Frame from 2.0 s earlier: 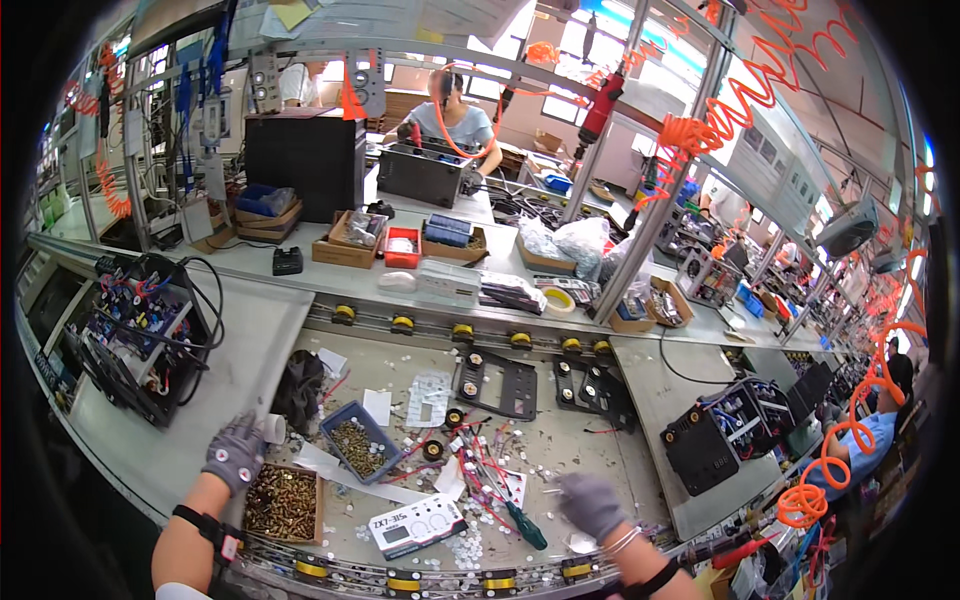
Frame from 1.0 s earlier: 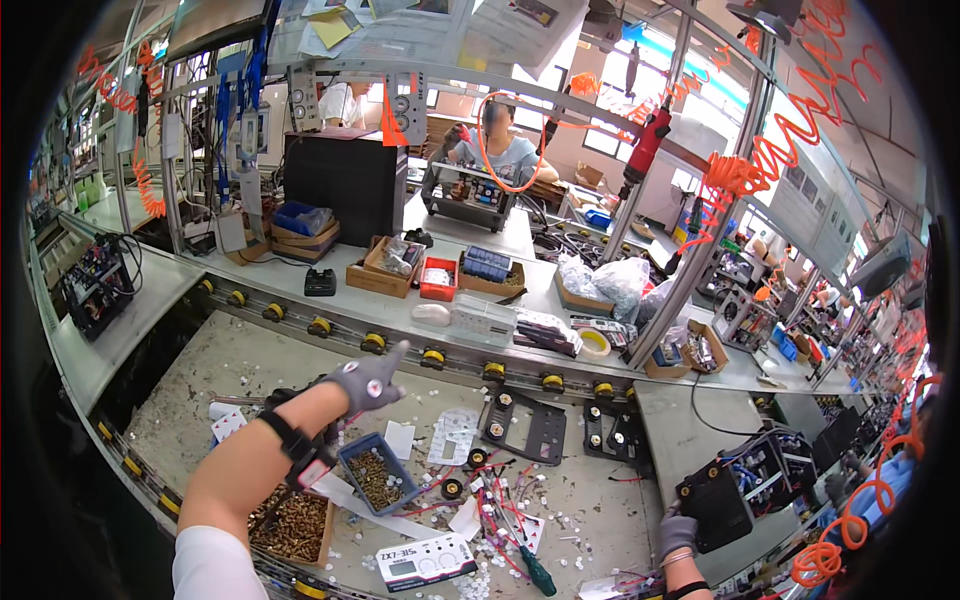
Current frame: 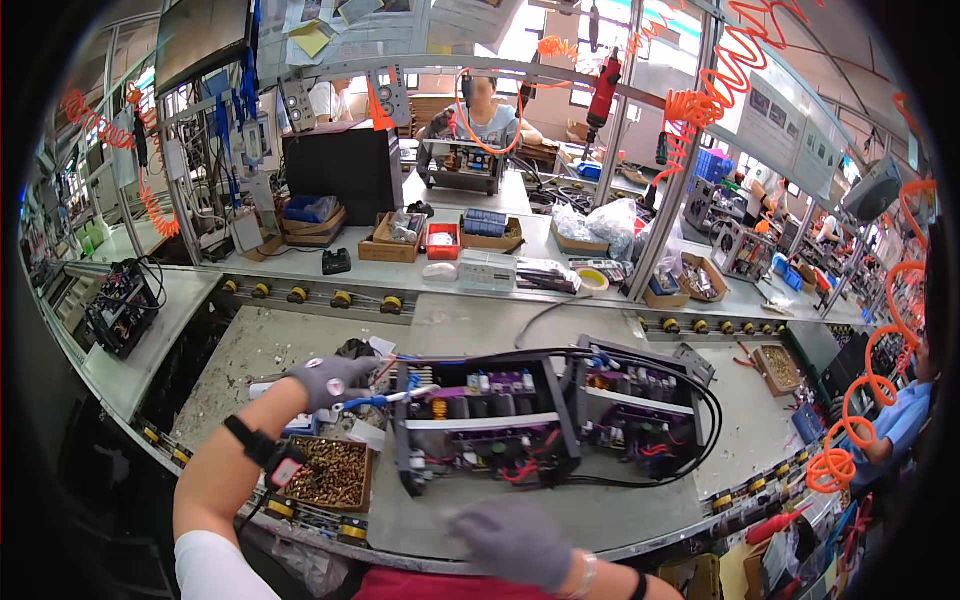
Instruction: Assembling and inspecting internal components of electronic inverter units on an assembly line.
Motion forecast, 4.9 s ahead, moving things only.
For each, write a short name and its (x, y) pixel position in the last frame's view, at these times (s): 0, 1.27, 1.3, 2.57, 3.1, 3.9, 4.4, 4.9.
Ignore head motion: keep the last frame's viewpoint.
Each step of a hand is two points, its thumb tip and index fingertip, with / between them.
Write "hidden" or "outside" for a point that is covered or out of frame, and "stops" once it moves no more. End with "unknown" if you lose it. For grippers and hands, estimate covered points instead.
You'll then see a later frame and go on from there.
black open-frame inverter unit: (483, 423) (438, 478) (442, 477) (483, 484) (483, 484) (504, 488) (503, 492) (516, 489)
black open-frame inverter unit: (633, 408) (565, 357) (561, 355) (488, 372) stops
black power cord: (682, 378) (682, 378) (682, 378) (623, 334) (604, 354) (631, 382) stops
left hand: (371, 398)/(379, 363) (354, 470)/(355, 412) (356, 477)/(357, 418) (530, 306)/(550, 264) (513, 288)/(536, 239) (442, 365)/(455, 341) (404, 338)/(426, 324) (267, 433)/(269, 416)
right hand: (468, 547)/(448, 524) (571, 352)/(578, 349) (562, 348)/(569, 346) (640, 372)/(640, 377) (583, 441)/(587, 414) (561, 508)/(558, 489) (564, 509)/(562, 489) (572, 507)/(567, 487)

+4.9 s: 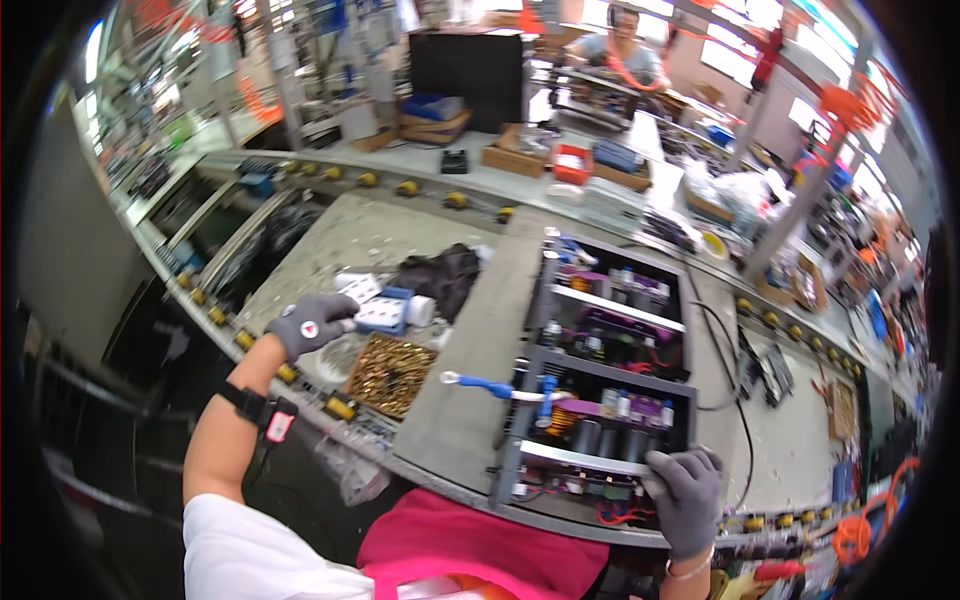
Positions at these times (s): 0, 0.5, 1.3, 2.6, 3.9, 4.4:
pneumatic screwdriver with orange hose: hidden hidden hidden hidden (805, 559) (731, 570)
left hand: (348, 327)/(354, 309) (395, 363)/(397, 349) (408, 392)/(411, 366) (394, 343)/(404, 346) (424, 378)/(417, 375) (460, 501)/(465, 505)
right hand: (650, 481)/(655, 458) (656, 474)/(659, 459) (766, 383)/(794, 338) (847, 543)/(859, 539) (797, 545)/(810, 551) (722, 598)/(760, 548)

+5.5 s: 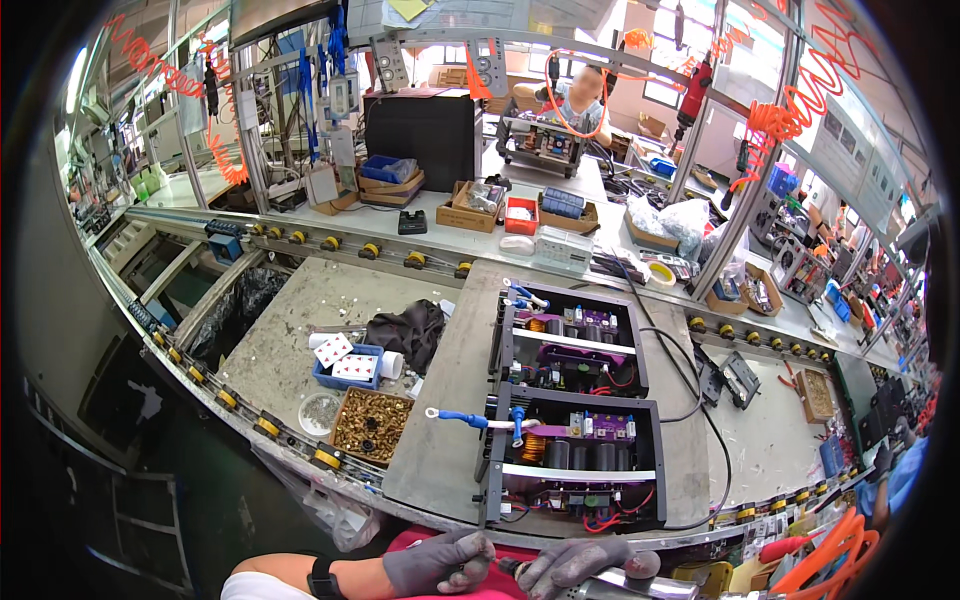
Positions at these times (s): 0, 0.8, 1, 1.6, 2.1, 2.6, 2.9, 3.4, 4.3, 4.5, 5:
pneumatic screwdriver with orange hose: (607, 582) (691, 587) (716, 577) (798, 505) (768, 406) (728, 380) (713, 370) (706, 369) (727, 359) (722, 364) (718, 378)
small brass screw: (497, 561) (543, 523) (588, 508) (690, 456) (660, 388) hidden hidden hidden hidden hidden hidden
left hand: (482, 534)/(491, 555) (423, 485)/(433, 489) (440, 446)/(439, 416) (583, 474)/(581, 465) (609, 419)/(596, 410) (597, 434)/(580, 425) (606, 430)/(611, 407) (594, 414)/(595, 408) (584, 342)/(596, 352) (587, 341)/(598, 362) (597, 349)/(604, 372)
right hand: outside/(655, 551) outside/(704, 580) outside/(755, 577) (803, 528)/(848, 471) (749, 398)/(799, 340) (679, 398)/(717, 328) (673, 387)/(701, 326) (661, 387)/(679, 340) (707, 349)/(744, 301) (688, 356)/(737, 303) (675, 376)/(730, 318)

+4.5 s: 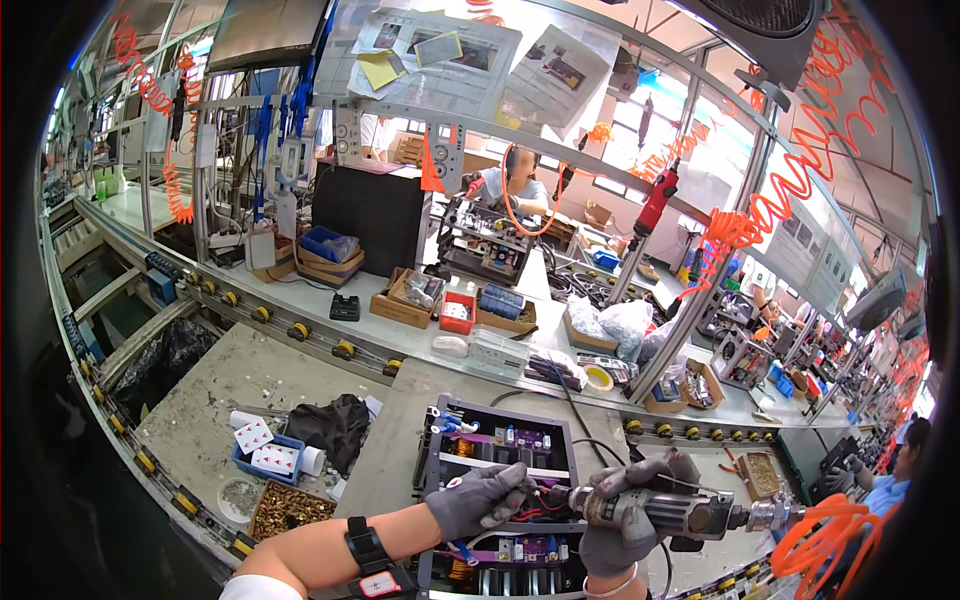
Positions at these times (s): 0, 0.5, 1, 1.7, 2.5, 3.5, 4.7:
pneumatic screwdriver with orange hose: (663, 511) (658, 525) (662, 539) (707, 550) (651, 508) (632, 510) (643, 582)
small brass screw: (533, 487) (538, 502) (537, 504) (563, 505) hidden hidden hidden
left hand: (519, 468)/(530, 488) (529, 478)/(536, 499) (537, 482)/(541, 511) (506, 543)/(485, 534) (493, 547)/(490, 542) (501, 551)/(493, 526) (506, 499)/(510, 496)
right hand: (628, 508)/(683, 448) (613, 527)/(675, 463) (623, 541)/(690, 473) (676, 555)/(736, 486) (591, 525)/(626, 451) (574, 526)/(600, 473) (619, 599)/(661, 524)

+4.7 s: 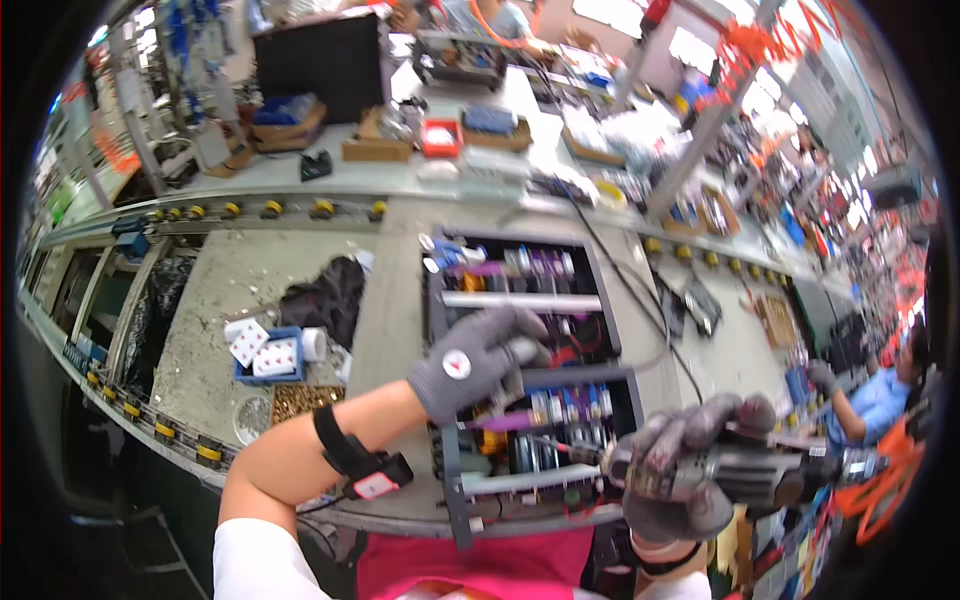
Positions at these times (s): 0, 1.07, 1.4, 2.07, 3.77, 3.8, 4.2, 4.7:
pneumatic screwdriver with orange hose: (727, 469) (778, 371) (768, 362) (803, 338) (662, 193) (658, 194) (642, 182) (621, 175)
small brass screw: hidden (555, 335) (547, 333) (610, 285) hidden hidden hidden hidden
left hand: (532, 344)/(536, 340) (543, 303)/(569, 336) (539, 306)/(560, 336) (445, 272)/(425, 272) (535, 262)/(526, 259) (535, 260)/(526, 258) (536, 278)/(543, 249) (527, 254)/(530, 247)
right hand: (702, 497)/(743, 381) (758, 391)/(788, 265) (734, 384)/(767, 254) (805, 339)/(838, 238) (617, 205)/(631, 159) (613, 203)/(628, 160) (603, 195)/(609, 161) (582, 195)/(587, 166)

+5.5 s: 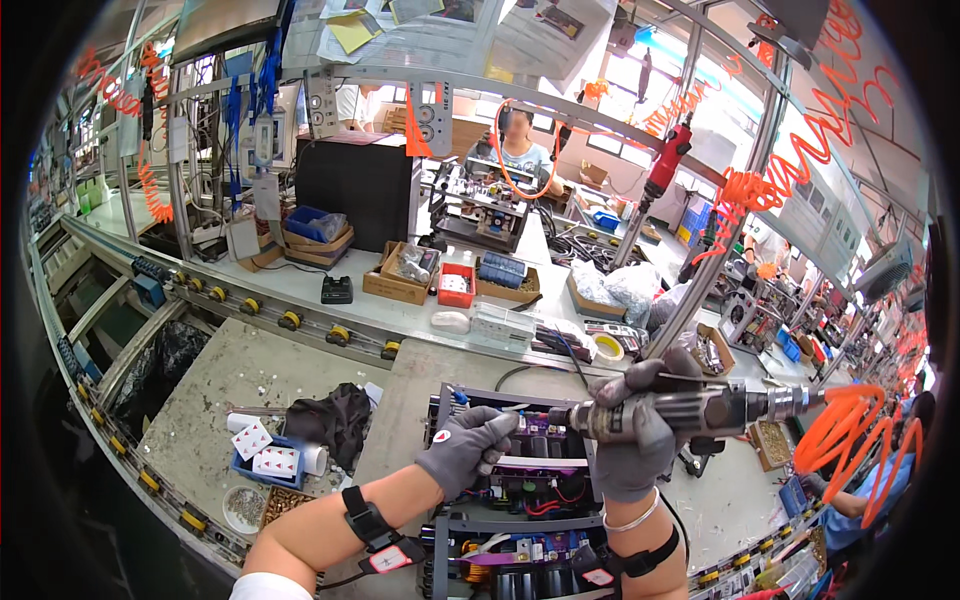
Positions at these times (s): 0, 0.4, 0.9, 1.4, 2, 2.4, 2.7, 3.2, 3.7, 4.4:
pneumatic screwdriver with orange hose: (667, 414) (651, 425) (646, 429) (648, 433) (651, 440) (701, 441) (686, 422) (640, 416) (604, 379) (588, 349)
small brass screw: hidden (514, 427) (508, 433) (518, 433) (498, 437) (554, 407) (556, 398) hidden hidden hidden
left hand: (513, 419)/(516, 424) (502, 415)/(506, 430) (504, 404)/(513, 433) (506, 405)/(519, 430) (497, 411)/(517, 439) (477, 386)/(471, 378) (515, 414)/(514, 410) (517, 417)/(511, 415) (513, 427)/(517, 418) (502, 406)/(500, 401)
right hand: (642, 414)/(676, 346) (622, 428)/(654, 360) (609, 435)/(638, 364) (607, 440)/(642, 366) (614, 446)/(652, 365) (689, 442)/(739, 365) (661, 417)/(701, 351) (592, 406)/(632, 355) (553, 392)/(575, 347) (555, 362)/(563, 337)

